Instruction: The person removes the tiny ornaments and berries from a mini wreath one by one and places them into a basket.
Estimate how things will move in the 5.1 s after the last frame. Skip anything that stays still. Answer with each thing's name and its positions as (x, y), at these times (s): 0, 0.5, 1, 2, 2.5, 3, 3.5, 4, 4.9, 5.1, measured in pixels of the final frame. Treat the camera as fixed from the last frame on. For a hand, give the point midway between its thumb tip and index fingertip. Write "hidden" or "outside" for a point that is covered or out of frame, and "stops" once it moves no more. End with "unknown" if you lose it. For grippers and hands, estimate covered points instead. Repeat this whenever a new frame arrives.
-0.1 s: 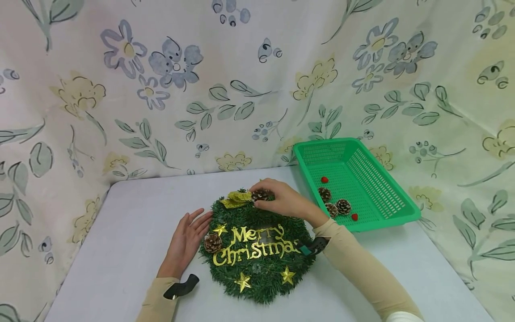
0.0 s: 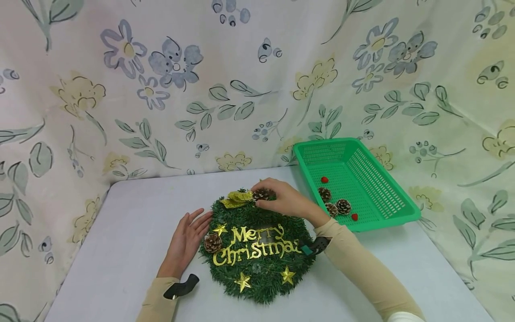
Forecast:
brown pine cone: (262, 194) (273, 191) (282, 187) (304, 179) (315, 172) (321, 169) (326, 170) (328, 173) (328, 178) (319, 182)
right hand: (252, 198) (263, 194) (273, 190) (296, 178) (307, 172) (314, 170) (319, 171) (320, 174) stops

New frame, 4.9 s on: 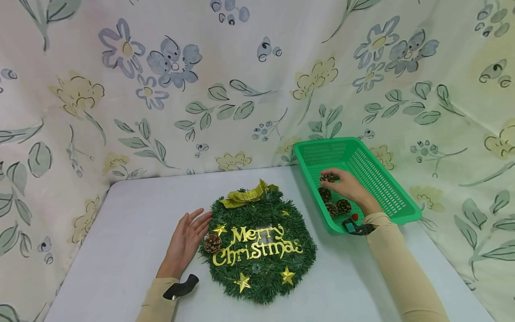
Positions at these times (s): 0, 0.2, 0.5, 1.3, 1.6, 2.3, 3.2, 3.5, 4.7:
brown pine cone: (328, 178) (316, 181) stops
right hand: (321, 179) (320, 178) (320, 177) (311, 172) (307, 171) (293, 173) (276, 180) (271, 183) (249, 193)

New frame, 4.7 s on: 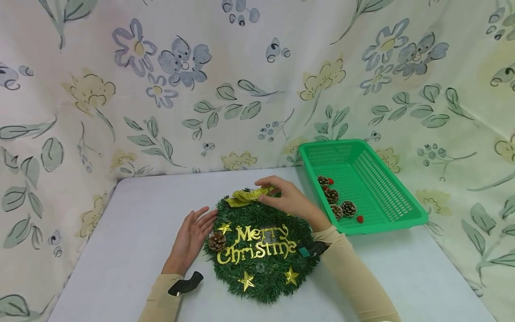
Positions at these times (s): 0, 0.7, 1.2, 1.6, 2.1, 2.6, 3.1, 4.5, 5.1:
right hand: (255, 193) (246, 197) (239, 201) (234, 204) (229, 211) (225, 217) (220, 226) (217, 235) (217, 238)

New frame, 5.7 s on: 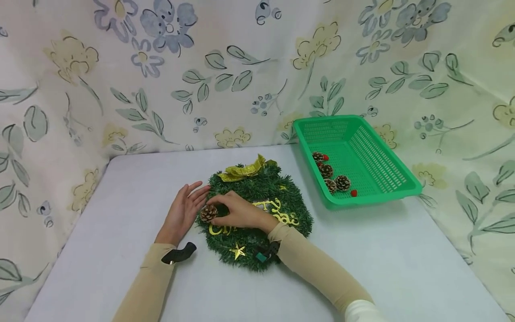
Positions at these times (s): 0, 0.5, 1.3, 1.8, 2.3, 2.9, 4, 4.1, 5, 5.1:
brown pine cone: (208, 213) (210, 210) (231, 189) (242, 184) (256, 175) (267, 167) (298, 158) (300, 158) (318, 153) (320, 153)
right hand: (207, 213) (208, 210) (227, 190) (239, 185) (253, 176) (266, 167) (295, 158) (297, 157) (316, 151) (318, 151)

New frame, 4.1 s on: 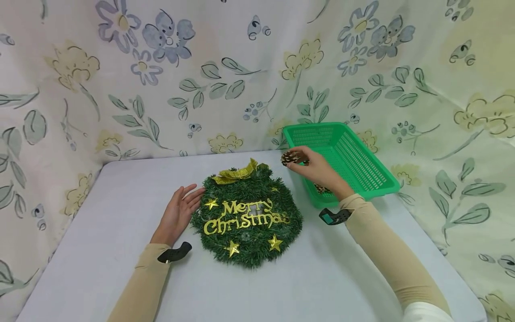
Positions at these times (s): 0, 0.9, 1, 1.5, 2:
brown pine cone: (290, 158) (306, 154) (308, 154) (312, 154) (315, 155)
right hand: (287, 158) (304, 153) (306, 153) (311, 153) (314, 154)

